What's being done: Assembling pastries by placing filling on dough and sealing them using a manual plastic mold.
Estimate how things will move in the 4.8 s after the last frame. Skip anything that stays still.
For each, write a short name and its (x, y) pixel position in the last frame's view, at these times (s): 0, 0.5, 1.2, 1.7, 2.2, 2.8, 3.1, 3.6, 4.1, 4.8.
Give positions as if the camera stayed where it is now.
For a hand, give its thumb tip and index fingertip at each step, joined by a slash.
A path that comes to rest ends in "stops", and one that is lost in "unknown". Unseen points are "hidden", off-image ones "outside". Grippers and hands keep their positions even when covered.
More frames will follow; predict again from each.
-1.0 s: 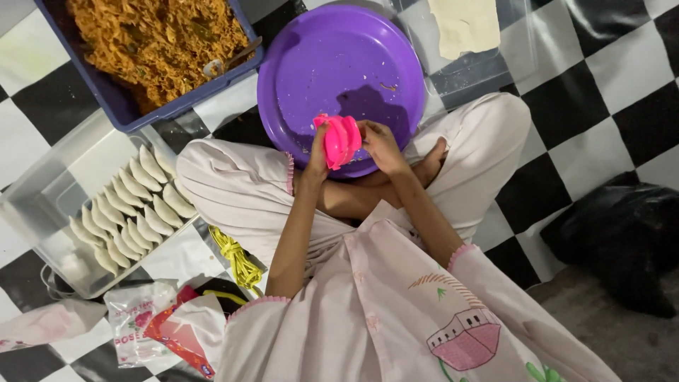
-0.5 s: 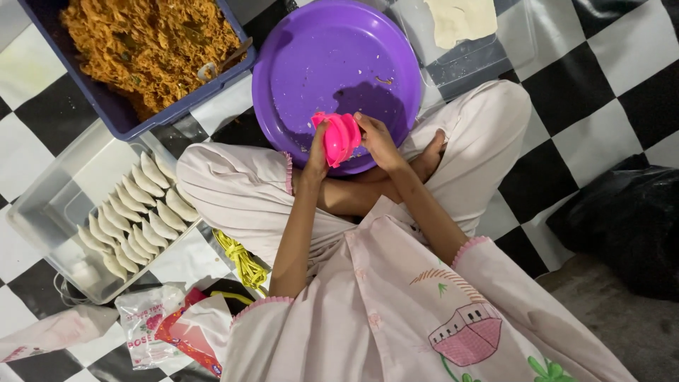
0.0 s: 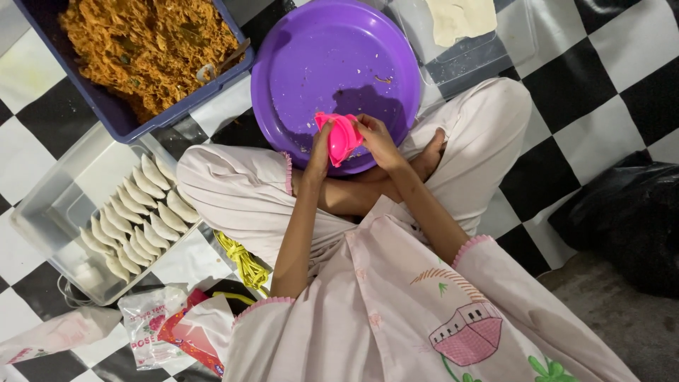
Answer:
pink plastic dumpling mold: (339, 137) (340, 139) (341, 139) (342, 130) (343, 130) (344, 125) stops
left hand: (334, 115)/(338, 124) (334, 116)/(338, 125) (336, 116)/(339, 124) (334, 115)/(337, 117) (334, 116)/(337, 114) (351, 130)/(337, 118) (354, 134)/(337, 116) (353, 132)/(337, 114) (351, 133)/(336, 115) (341, 129)/(335, 117)
right hand: (350, 120)/(351, 127) (349, 122)/(350, 128) (349, 121)/(349, 129) (354, 121)/(355, 123) (354, 120)/(354, 122) (351, 118)/(357, 120) (351, 119)/(357, 120) (350, 119)/(356, 119) (349, 119)/(357, 118) (358, 112)/(363, 116)

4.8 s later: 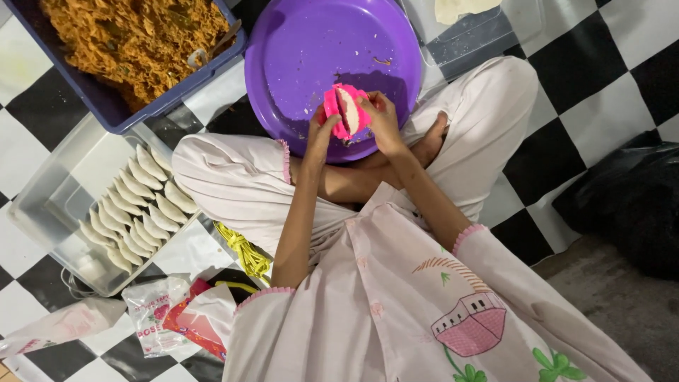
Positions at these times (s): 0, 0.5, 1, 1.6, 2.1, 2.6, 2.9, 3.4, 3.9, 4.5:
pink plastic dumpling mold: (346, 110) (346, 103) (345, 99) (342, 96) (339, 97) (338, 99) (341, 98) (347, 86) (351, 80) (351, 80)
white half-moon pastry: (349, 110) (359, 101) (348, 102) (345, 100) (341, 105) (339, 109) (341, 112) (336, 118) (332, 109) (325, 100)
left hand: (340, 115)/(333, 102) (319, 105)/(318, 94) (332, 111)/(324, 90) (345, 111)/(338, 92) (346, 111)/(341, 97) (347, 110)/(341, 99) (338, 105)/(336, 103) (339, 106)/(335, 103) (328, 104)/(326, 94) (328, 103)/(317, 89)
right hand: (356, 97)/(362, 100) (376, 83)/(372, 91) (358, 93)/(361, 91) (354, 96)/(357, 93) (350, 100)/(354, 96) (349, 100)/(352, 97) (351, 99)/(353, 97) (371, 85)/(369, 82) (369, 94)/(374, 81) (340, 119)/(343, 116)

